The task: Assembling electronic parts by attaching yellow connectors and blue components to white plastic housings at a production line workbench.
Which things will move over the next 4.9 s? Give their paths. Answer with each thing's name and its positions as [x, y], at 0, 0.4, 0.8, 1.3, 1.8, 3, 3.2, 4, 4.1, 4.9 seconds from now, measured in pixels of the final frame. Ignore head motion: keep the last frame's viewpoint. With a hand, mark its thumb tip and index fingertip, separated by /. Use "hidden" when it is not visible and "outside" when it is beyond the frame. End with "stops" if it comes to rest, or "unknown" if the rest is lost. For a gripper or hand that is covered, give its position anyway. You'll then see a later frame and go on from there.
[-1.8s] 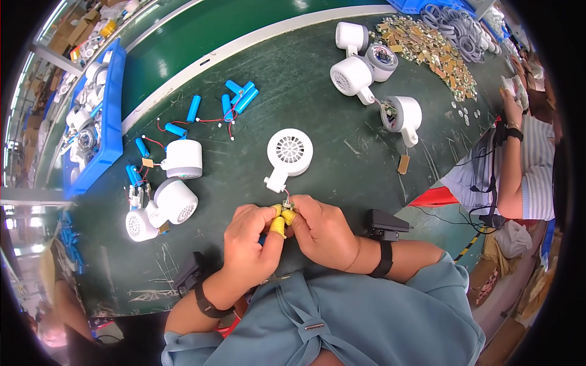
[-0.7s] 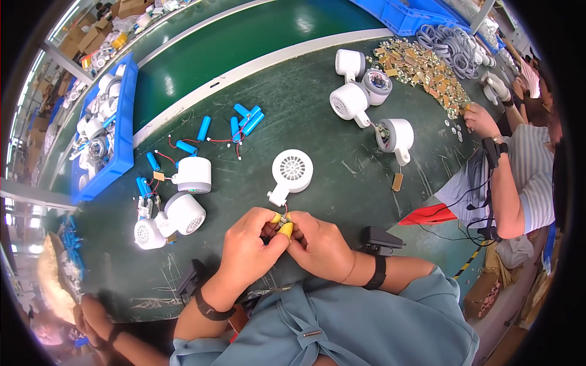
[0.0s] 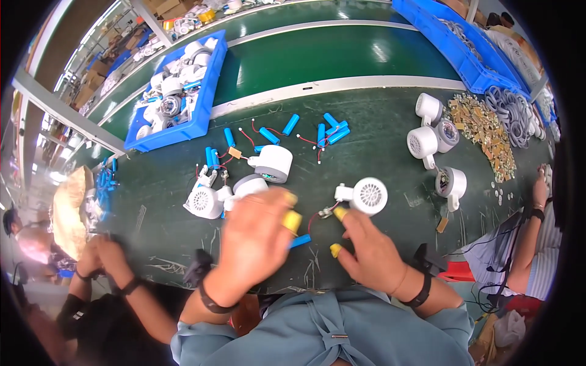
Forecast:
white fan head with wired circuit board: [451, 183] [451, 183] [451, 183] [451, 183] [439, 201] [393, 215] [387, 217] [395, 213] [395, 212] [399, 215]
white handle shell with blue battery: hidden [125, 231] [172, 198] [272, 252] [294, 246] [300, 236] [297, 230] [297, 237] stops
blue battery with wire: [299, 242] [302, 231] [285, 199] [291, 198] stops
left hand: [281, 222]/[281, 197] [197, 217]/[183, 195] [164, 212]/[155, 207] [242, 264]/[242, 244] [285, 231]/[288, 217] [334, 255]/[345, 245] [331, 256]/[341, 248] [338, 256]/[346, 244] [338, 256]/[347, 245] [343, 257]/[348, 243]
right hand: [342, 250]/[341, 216] [320, 247]/[312, 226] [302, 215]/[300, 200] [444, 228]/[456, 218] [425, 229]/[408, 218] [357, 258]/[349, 252] [355, 262]/[349, 255] [352, 257]/[357, 255] [353, 256]/[357, 256] [344, 262]/[351, 255]

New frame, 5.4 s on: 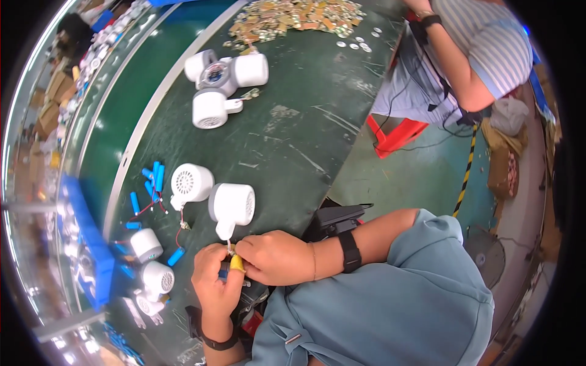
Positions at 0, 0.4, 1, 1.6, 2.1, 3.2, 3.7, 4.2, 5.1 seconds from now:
white fan head with wired circuit board: [191, 183] [191, 183] [191, 183] [191, 183] [191, 183] [196, 181] [201, 193] [206, 198] [175, 365]
white fan head with wired circuit board: [232, 205] [231, 215] [190, 267] [148, 338] [128, 339] [122, 339] hidden hidden hidden
white handle shell with blue battery: [224, 274] [224, 274] [197, 301] [169, 359] [146, 348] hidden hidden hidden hidden
white plastic handle shell: hidden hidden hidden hidden hidden [208, 305] [218, 292] [216, 294] hidden
blue battery with wire: [176, 257] [176, 257] [176, 257] [176, 257] [176, 257] [213, 273] [218, 289] [223, 292] hidden
left hand: [238, 265]/[228, 252] [223, 278]/[215, 263] [234, 276]/[223, 271] [172, 354]/[158, 349] [154, 341]/[143, 338] [220, 325]/[197, 316] [241, 299]/[200, 287] [239, 304]/[204, 288] [149, 365]/[148, 362]
right hand: [245, 265]/[244, 254] [251, 275]/[251, 265] [260, 256]/[231, 219] [278, 251]/[245, 239] [244, 280]/[221, 274] [241, 258]/[221, 258] [241, 276]/[226, 279] [244, 281]/[230, 282] [242, 251]/[225, 253]

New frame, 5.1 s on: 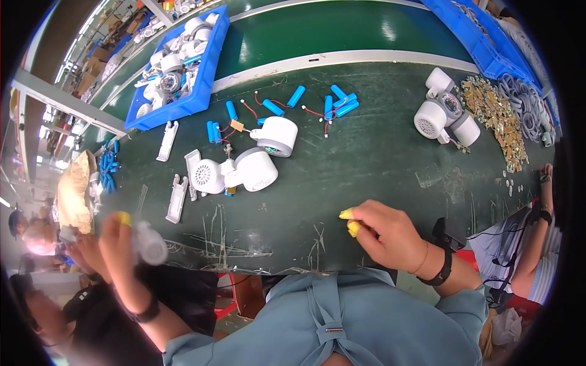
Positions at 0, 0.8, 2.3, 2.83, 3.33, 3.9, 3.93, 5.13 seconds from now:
white fan head with wired circuit board: [150, 245] [123, 173] [123, 173] hidden hidden hidden hidden hidden
white fan head with wired circuit board: [255, 169] [307, 208] [392, 177] [390, 177] [350, 224] [192, 266] [176, 261] [133, 174]
white fan head with wired circuit board: [208, 176] [208, 176] [208, 176] [208, 176] [208, 176] [228, 192] [236, 199] [395, 176]
white plastic handle shell: [193, 173] [205, 206] [309, 236] [307, 228] [256, 229] hidden hidden [131, 208]
white plastic handle shell: [177, 199] [177, 199] [177, 199] [177, 199] [177, 199] [177, 199] [177, 199] [284, 264]
blue battery with wire: hidden [242, 199] [309, 235] [308, 225] [256, 230] hidden hidden [128, 212]
blue battery with wire: [217, 132] [217, 132] [217, 132] [217, 132] [217, 132] [217, 132] [223, 148] [341, 225]
blue battery with wire: [211, 132] [211, 132] [211, 132] [211, 132] [211, 132] [211, 132] [217, 154] [316, 211]
left hand: [123, 220]/[123, 216] [205, 230]/[198, 203] [298, 253]/[294, 216] [361, 228]/[367, 201] [305, 256]/[309, 240] [169, 271]/[172, 260] [156, 261]/[159, 250] [267, 273]/[273, 250]
right hand: [359, 227]/[348, 216] [308, 215]/[290, 198] [332, 240]/[325, 232] [407, 187]/[404, 169] [352, 181]/[341, 164] [261, 188]/[242, 178] [270, 192]/[250, 183] [359, 230]/[348, 219]

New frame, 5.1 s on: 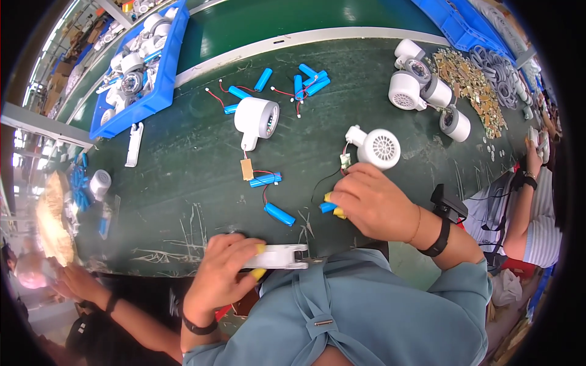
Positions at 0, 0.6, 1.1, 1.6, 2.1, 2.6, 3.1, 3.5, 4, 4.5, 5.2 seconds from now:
white fan head with wired circuit board: [378, 149] [385, 154] [385, 154] [353, 223] [97, 204] [84, 192] stops
white fan head with wired circuit board: [256, 119] [256, 119] [256, 119] [256, 119] [256, 119] [256, 119] [258, 113] [257, 126] [255, 130] [142, 205] [114, 212]
white plastic handle shell: [274, 256] [307, 227] [331, 229] [291, 276] [110, 223] [98, 208] [98, 208] [98, 208] [98, 208] [98, 208] hidden
white plastic handle shell: [134, 145] [134, 145] [134, 145] [134, 145] [134, 145] [139, 142] [232, 216] [236, 229] [233, 220] [123, 210] hidden
blue battery with wire: [329, 207] [312, 227] [331, 232] [194, 228] [127, 219] [97, 213] [97, 213] [97, 213] [97, 213] [97, 213] hidden
blue battery with wire: [266, 179] [266, 179] [266, 179] [266, 179] [266, 179] [256, 179] [278, 170] [238, 228] [232, 225] [122, 215] hidden
blue battery with wire: [279, 214] [279, 214] [279, 214] [279, 214] [279, 214] [279, 214] [279, 214] [279, 214] [279, 214] [279, 214] [276, 183]
left hand: [256, 269]/[259, 243] [301, 244]/[294, 202] [321, 241]/[316, 198] [289, 257]/[305, 233] [99, 226]/[93, 213] [142, 157]/[131, 144] [223, 240]/[207, 207] [246, 243]/[217, 202] [232, 242]/[212, 207] [127, 222]/[116, 208] [241, 190]/[248, 176]
right hand: [347, 210]/[333, 200] [324, 235]/[317, 228] [361, 219]/[350, 210] [391, 178]/[385, 166] [303, 175]/[286, 165] [275, 188]/[268, 180] [298, 176]/[287, 160] [262, 223]/[250, 217] [275, 228]/[258, 219] [373, 186]/[365, 175] [398, 169]/[394, 151]

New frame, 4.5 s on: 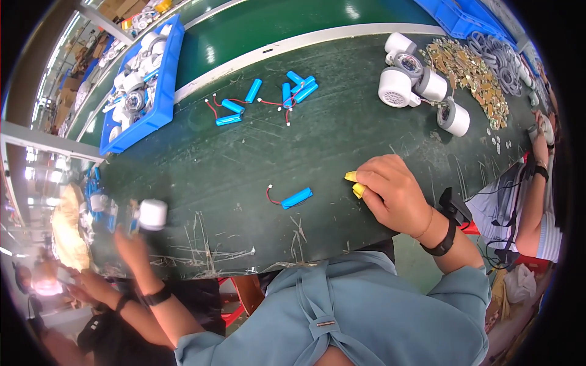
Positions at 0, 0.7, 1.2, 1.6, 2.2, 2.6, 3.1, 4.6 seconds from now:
white fan head with wired circuit board: [152, 214] [124, 223] [124, 223] [124, 223] hidden hidden hidden hidden
white fan head with wired circuit board: [396, 88] [396, 88] [389, 87] [316, 147] [311, 145] [311, 146] [312, 141] [308, 148]
blue battery with wire: [297, 198] [287, 187] [265, 171] [269, 171] [279, 165] [278, 168] [279, 168] [276, 174]
left hand: [139, 230]/[129, 217] [239, 198]/[244, 185] [227, 186]/[225, 175] [249, 192]/[248, 180] [279, 207]/[281, 191] [280, 210]/[281, 194] [287, 209]/[293, 197] [278, 215]/[281, 196]
right hand: [366, 189]/[356, 179] [392, 171]/[386, 153] [416, 132]/[416, 132] [298, 191]/[289, 193] [299, 195]/[290, 203] [299, 204]/[290, 200] [300, 191]/[291, 195] [306, 209]/[302, 210]

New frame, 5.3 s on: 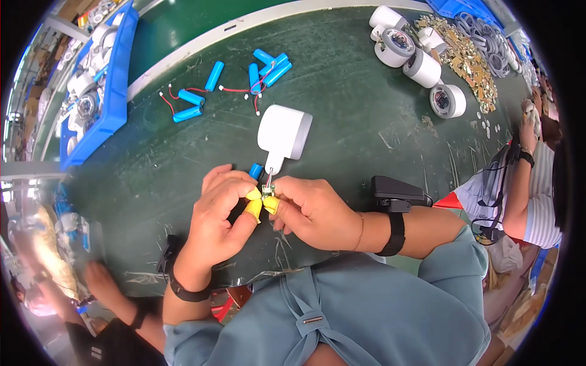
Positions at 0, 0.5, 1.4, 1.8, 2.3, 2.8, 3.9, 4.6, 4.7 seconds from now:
white fan head with wired circuit board: [285, 133] [279, 134] [269, 134] [160, 155] [104, 152] stops
white fan head with wired circuit board: [387, 19] [387, 19] [387, 19] [387, 19] [386, 14] [324, 53] [313, 128] stops
white fan head with grey rim: [395, 48] [395, 48] [395, 48] [395, 48] [386, 43] [376, 37] [355, 44] stops
blue battery with wire: [255, 172] [248, 172] [175, 182] [153, 186] [122, 205] stops
blue battery with wire: [187, 114] [187, 114] [187, 114] [187, 114] [186, 116] [206, 174] [243, 205] stops
left hand: [245, 209]/[253, 195] [255, 205]/[248, 188] [250, 189]/[254, 159] [139, 190]/[137, 168] [179, 122]/[171, 102] [192, 190]/[187, 174] [259, 200]/[263, 185] [262, 206]/[262, 191] [262, 206]/[262, 191]
right hand: [279, 205]/[270, 203] [263, 209]/[275, 203] [301, 190]/[309, 183] [378, 55]/[375, 42] [360, 39]/[362, 30] [366, 95]/[361, 85] [292, 192]/[286, 203] stops

